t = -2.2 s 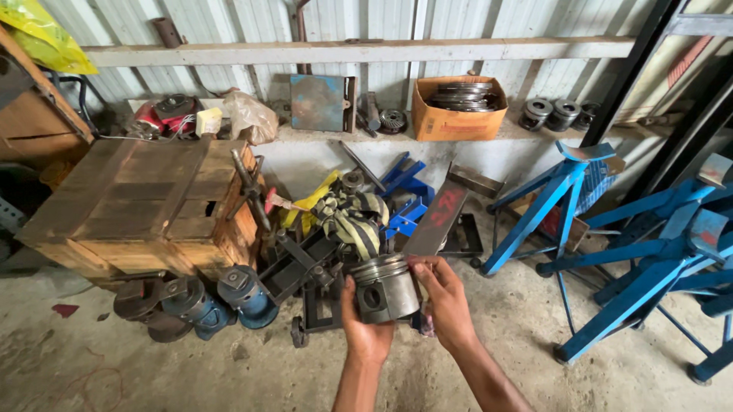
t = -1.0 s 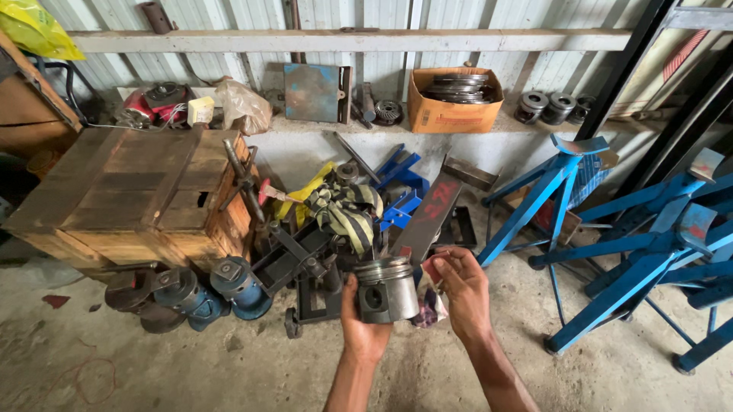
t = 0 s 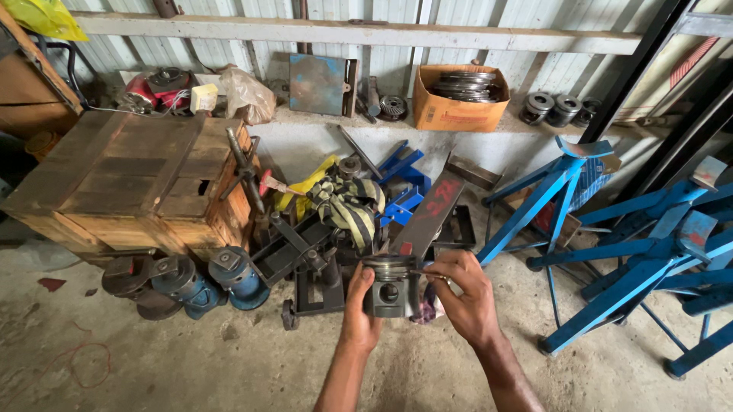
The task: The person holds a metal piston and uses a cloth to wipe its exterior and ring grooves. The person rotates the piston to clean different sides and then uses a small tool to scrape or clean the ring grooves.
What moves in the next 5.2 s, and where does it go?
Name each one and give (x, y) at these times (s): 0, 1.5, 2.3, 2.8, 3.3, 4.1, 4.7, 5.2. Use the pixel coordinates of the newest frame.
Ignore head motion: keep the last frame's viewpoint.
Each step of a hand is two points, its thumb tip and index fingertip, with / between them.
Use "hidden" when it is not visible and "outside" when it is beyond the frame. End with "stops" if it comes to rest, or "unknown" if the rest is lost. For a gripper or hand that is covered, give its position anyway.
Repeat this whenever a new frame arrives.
metal piston: (391, 286) (388, 280) (382, 278) (383, 281) (387, 281) (382, 281) stops
small piece of red sandpaper: (432, 274) (428, 272) (405, 281) (417, 278) (423, 274) (417, 283) (403, 283) (411, 275)
left hand: (368, 271)/(384, 257) (360, 271)/(381, 261) (381, 278)/(362, 244) (379, 281)/(364, 246) (368, 277)/(372, 250) (374, 283)/(368, 246) (384, 280)/(360, 245) (386, 277)/(358, 248)
right hand: (431, 277)/(427, 268) (423, 275)/(423, 266) (415, 284)/(410, 276) (416, 280)/(414, 272) (420, 275)/(417, 267) (420, 284)/(415, 274) (411, 285)/(407, 277) (417, 278)/(412, 268)

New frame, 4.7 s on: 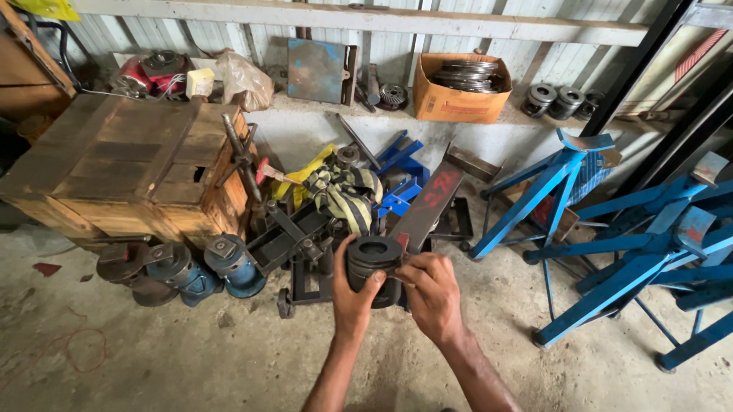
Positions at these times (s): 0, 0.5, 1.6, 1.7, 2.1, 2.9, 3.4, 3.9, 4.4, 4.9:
small piece of red sandpaper: (399, 275) (407, 267) (411, 266) (404, 268) (420, 264) (397, 273) (396, 271) (398, 271) (396, 272) (405, 270)
left hand: (379, 271)/(355, 236) (381, 269)/(354, 239) (362, 263)/(366, 244) (363, 263)/(366, 245) (355, 260)/(371, 245) (367, 266)/(351, 235) (379, 270)/(340, 236) (379, 269)/(339, 239) (375, 264)/(341, 239) (367, 270)/(355, 241)
right hand: (406, 277)/(402, 268) (413, 269)/(408, 260) (415, 268)/(411, 259) (413, 270)/(408, 261) (414, 266)/(415, 257) (404, 276)/(399, 267) (403, 275)/(398, 267) (403, 277)/(398, 267) (400, 276)/(396, 267) (406, 270)/(403, 262)

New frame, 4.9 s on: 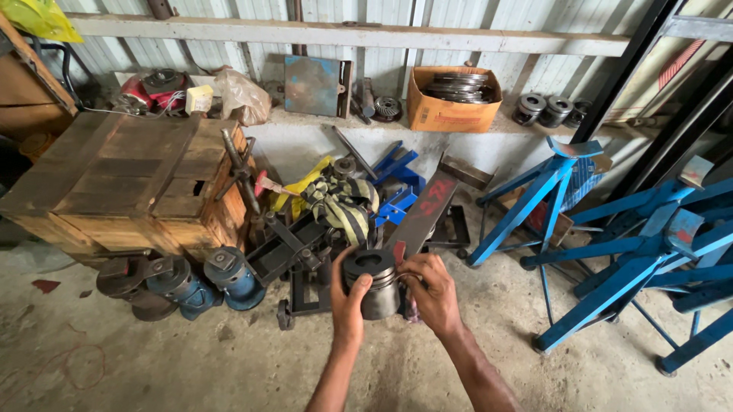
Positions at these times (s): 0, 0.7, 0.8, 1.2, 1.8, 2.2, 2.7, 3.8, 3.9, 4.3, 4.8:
small piece of red sandpaper: (404, 276) (399, 283) (395, 287) (396, 281) (401, 281) (401, 279) (406, 283) (403, 278) (403, 279) (392, 290) (391, 291)
left hand: (367, 276)/(355, 248) (356, 272)/(359, 249) (354, 270)/(356, 249) (354, 269)/(356, 251) (356, 266)/(362, 252) (361, 267)/(362, 253) (368, 265)/(359, 254) (357, 265)/(356, 252) (358, 265)/(355, 253) (371, 266)/(359, 256) (369, 265)/(355, 258)
right hand: (406, 276)/(402, 268) (402, 284)/(398, 277) (399, 285)/(394, 278) (398, 286)/(393, 277) (405, 281)/(400, 273) (404, 281)/(400, 272) (403, 283)/(399, 273) (406, 282)/(401, 270) (406, 282)/(401, 271) (394, 289)/(391, 278) (391, 288)/(389, 279)

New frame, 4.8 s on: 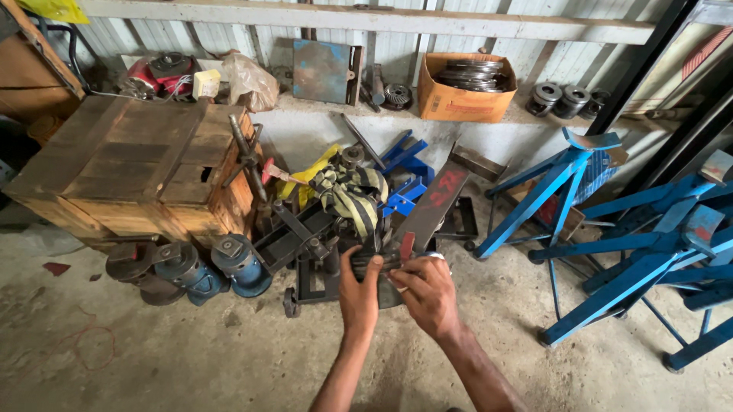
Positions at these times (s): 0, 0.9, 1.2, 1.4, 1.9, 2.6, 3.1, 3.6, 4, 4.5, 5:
small piece of red sandpaper: (399, 284) (399, 283) (410, 273) (403, 280) (403, 280) (405, 276) (401, 280) (411, 272) (419, 267) (405, 273) (407, 276)
right hand: (399, 281)/(396, 272) (402, 281)/(399, 271) (409, 276)/(405, 265) (404, 279)/(400, 268) (407, 281)/(402, 272) (409, 281)/(404, 271) (407, 281)/(402, 273) (413, 274)/(408, 266) (417, 269)/(416, 261) (405, 276)/(402, 267) (407, 278)/(402, 268)

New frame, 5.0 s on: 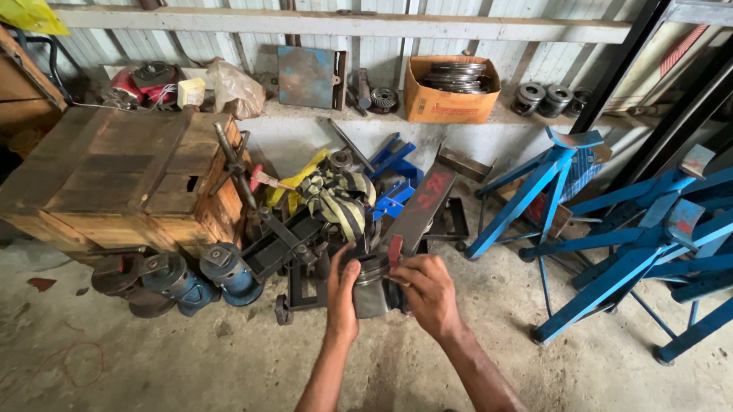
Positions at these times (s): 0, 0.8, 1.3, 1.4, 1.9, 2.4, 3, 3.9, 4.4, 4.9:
left hand: (354, 262)/(353, 244) (356, 259)/(354, 247) (355, 258)/(358, 246) (355, 258)/(359, 246) (359, 261)/(363, 248) (356, 260)/(358, 245) (362, 263)/(359, 245) (363, 262)/(359, 244) (346, 263)/(362, 245) (361, 265)/(370, 248)
right hand: (397, 281)/(392, 271) (397, 279)/(391, 272) (403, 278)/(394, 267) (404, 277)/(399, 264) (401, 287)/(392, 278) (398, 289)/(389, 280) (405, 284)/(394, 276) (405, 280)/(396, 277) (414, 275)/(409, 269) (404, 288)/(395, 282)

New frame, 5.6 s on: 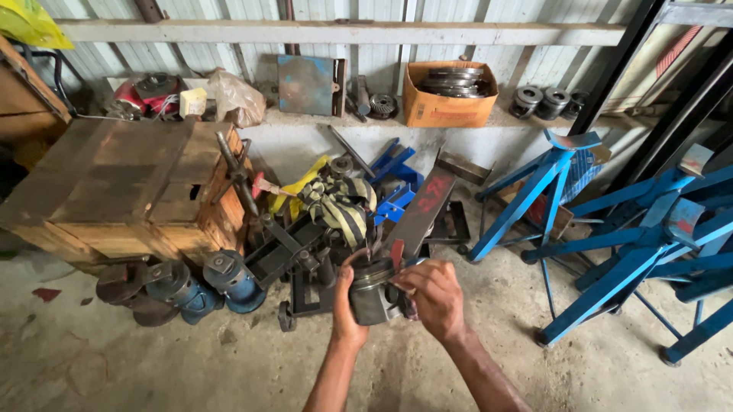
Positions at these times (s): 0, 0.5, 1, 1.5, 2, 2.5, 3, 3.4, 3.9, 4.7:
metal piston: (374, 292) (376, 289) (378, 290) (379, 290) (378, 287) (377, 287) (375, 288) (376, 290) (388, 291) (389, 286)
small piece of red sandpaper: (402, 285) (398, 287) (406, 286) (403, 286) (393, 285) (409, 272) (400, 283) (403, 281) (428, 263) (429, 260)
left hand: (346, 267)/(365, 251) (349, 265)/(367, 248) (353, 268)/(370, 247) (358, 268)/(369, 249) (355, 265)/(363, 250) (351, 265)/(362, 247) (354, 264)/(360, 250) (349, 268)/(361, 249) (354, 273)/(378, 248) (351, 269)/(380, 258)
right hand: (414, 284)/(404, 277) (412, 286)/(402, 281) (412, 287)/(407, 277) (411, 287)/(402, 278) (408, 285)/(395, 278) (414, 277)/(410, 268) (407, 280)/(397, 275) (412, 281)/(402, 274) (429, 265)/(431, 260) (429, 264)/(430, 256)

